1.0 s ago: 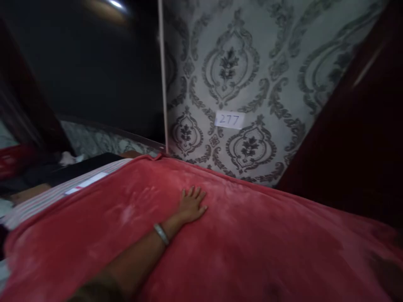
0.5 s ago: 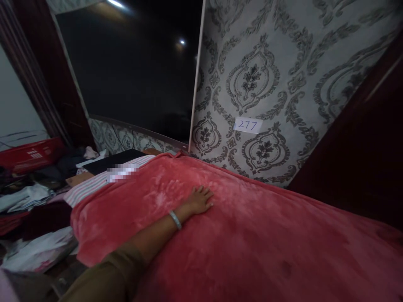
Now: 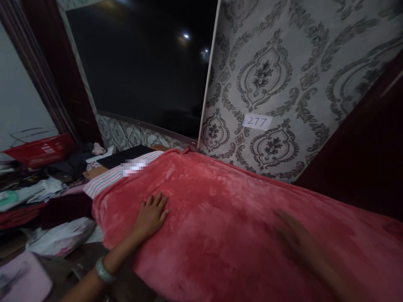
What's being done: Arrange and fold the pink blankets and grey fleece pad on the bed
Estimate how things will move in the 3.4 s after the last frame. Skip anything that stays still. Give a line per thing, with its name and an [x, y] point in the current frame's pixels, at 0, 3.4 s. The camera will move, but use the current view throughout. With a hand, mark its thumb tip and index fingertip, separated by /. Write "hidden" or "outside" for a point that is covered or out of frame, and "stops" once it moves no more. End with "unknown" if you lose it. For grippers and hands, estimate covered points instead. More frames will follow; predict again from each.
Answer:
left hand: [166, 209]/[167, 197] [199, 158]/[195, 156]
right hand: [255, 219]/[255, 206] [192, 218]/[188, 203]

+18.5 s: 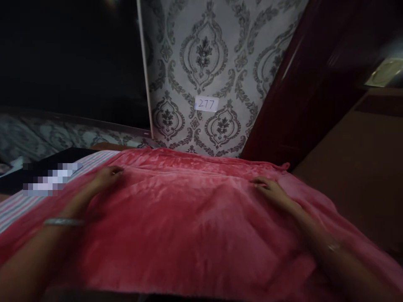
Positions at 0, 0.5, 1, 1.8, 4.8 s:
pink fleece blanket: [195, 222] [195, 219] [191, 217] [186, 211] [193, 209]
right hand: [256, 185]/[250, 183] [235, 184]/[234, 184] unknown

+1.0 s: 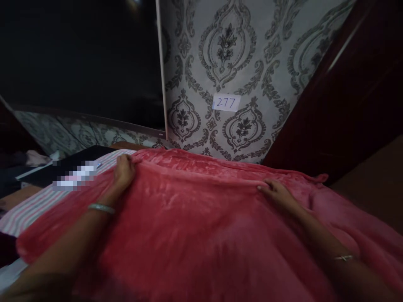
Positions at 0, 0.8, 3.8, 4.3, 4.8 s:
pink fleece blanket: [205, 226] [199, 222] [208, 223] [221, 205] [225, 206]
left hand: [133, 162]/[132, 158] [134, 163]/[134, 161] [192, 181]/[193, 170] [211, 184]/[211, 178] [213, 183]/[211, 177]

